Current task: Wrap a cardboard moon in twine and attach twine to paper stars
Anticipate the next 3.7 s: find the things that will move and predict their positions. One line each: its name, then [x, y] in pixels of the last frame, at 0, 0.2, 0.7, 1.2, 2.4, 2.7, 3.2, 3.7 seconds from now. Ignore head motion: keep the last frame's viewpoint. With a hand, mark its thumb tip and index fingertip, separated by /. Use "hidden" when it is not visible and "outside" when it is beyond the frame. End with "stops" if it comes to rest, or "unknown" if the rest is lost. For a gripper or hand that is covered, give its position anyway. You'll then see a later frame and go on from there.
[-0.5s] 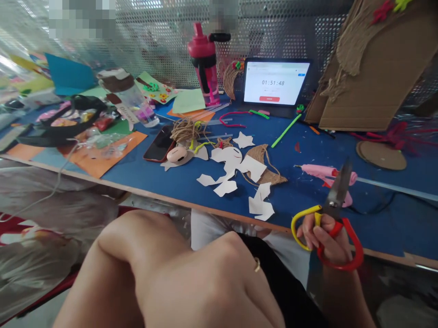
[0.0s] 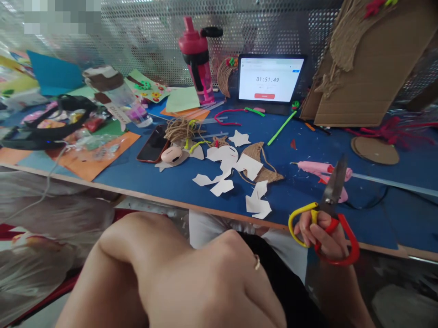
red and yellow scissors: [326, 210] [325, 210] [325, 212] [325, 210] [321, 196] [310, 187] [295, 188] [283, 190]
white paper scraps: [230, 167] [230, 167] [232, 170] [230, 164] [248, 142] [247, 155] [234, 170] [227, 184]
right hand: [307, 223]/[302, 229] [308, 226]/[303, 230] [308, 225]/[302, 230] [308, 225]/[302, 229] [302, 205]/[295, 206] [290, 195]/[285, 197] [273, 195]/[277, 207] [266, 198]/[268, 211]

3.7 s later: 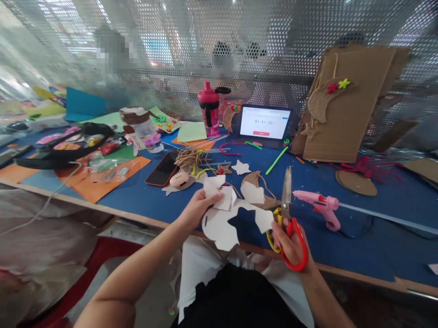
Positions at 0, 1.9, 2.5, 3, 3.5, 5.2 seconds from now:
red and yellow scissors: [285, 217] [249, 190] stops
white paper scraps: [233, 210] [251, 244] [366, 300] outside [405, 192] [398, 193]
right hand: [271, 223]/[273, 237] [286, 292]/[279, 248] [358, 291]/[349, 287] outside [404, 193]/[406, 198] unknown

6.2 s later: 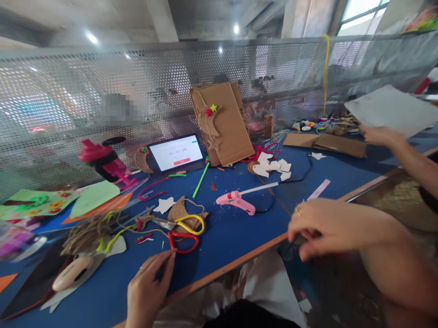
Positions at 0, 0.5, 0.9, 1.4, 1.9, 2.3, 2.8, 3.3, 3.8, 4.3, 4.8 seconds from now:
pink glue gun: [235, 200] [235, 200] [235, 200] [235, 178] [230, 174] [231, 174] [230, 174] stops
left hand: [174, 257]/[175, 253] [144, 267]/[146, 259] [126, 262]/[129, 256] [135, 264]/[138, 258] [139, 263]/[141, 259] [136, 266]/[140, 260] [142, 266]/[144, 261] [143, 267]/[145, 261] stops

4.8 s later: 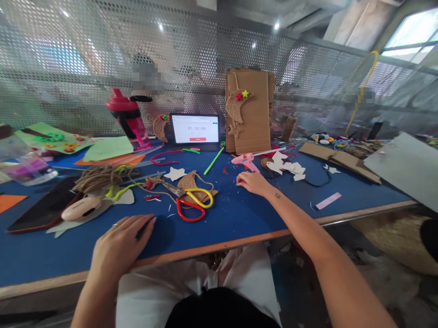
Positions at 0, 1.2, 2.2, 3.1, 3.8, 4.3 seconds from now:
right hand: [238, 183]/[238, 184] [232, 182]/[231, 181] [242, 170]/[242, 172] [240, 175]/[238, 177] [239, 190]/[240, 192] [235, 184]/[236, 185]

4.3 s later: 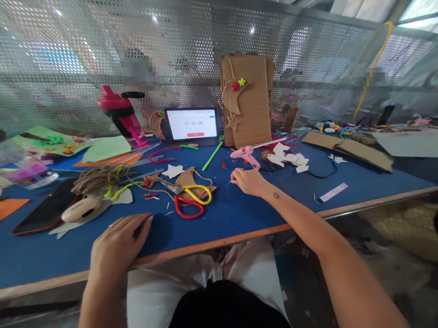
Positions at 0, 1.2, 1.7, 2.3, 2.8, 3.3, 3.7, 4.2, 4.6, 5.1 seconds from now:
red and yellow scissors: [183, 195] [183, 195] [183, 195] [183, 195] [183, 195] [183, 199] [183, 197] [205, 174] [210, 175] [212, 174]
paper star: [173, 170] [173, 170] [173, 170] [173, 170] [173, 170] [173, 170] [173, 170] [173, 170] [170, 172] [164, 167]
left hand: [151, 217]/[148, 215] [150, 219]/[151, 216] [151, 219]/[152, 216] [151, 220]/[154, 218] [169, 173]/[175, 170] [139, 161]/[144, 160] [145, 163]/[148, 164] [152, 166]/[154, 166] [174, 177]/[169, 168] [165, 169]/[166, 174]
right hand: [234, 180]/[236, 180] [238, 190]/[238, 189] [402, 249]/[407, 252] [367, 247]/[375, 255] [223, 197]/[226, 196] [190, 213]/[197, 199] [198, 203]/[198, 193] [213, 183]/[219, 176] [217, 182]/[224, 174] [263, 180]/[266, 179]

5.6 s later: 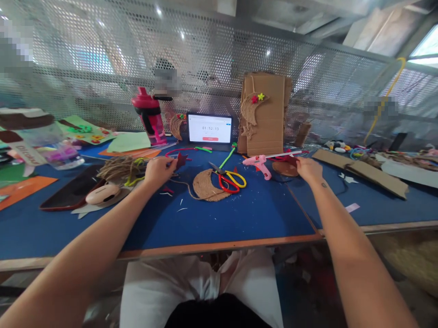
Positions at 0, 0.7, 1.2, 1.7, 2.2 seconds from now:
white paper scraps: [295, 166] [288, 160] [292, 161] [294, 161] [304, 167]

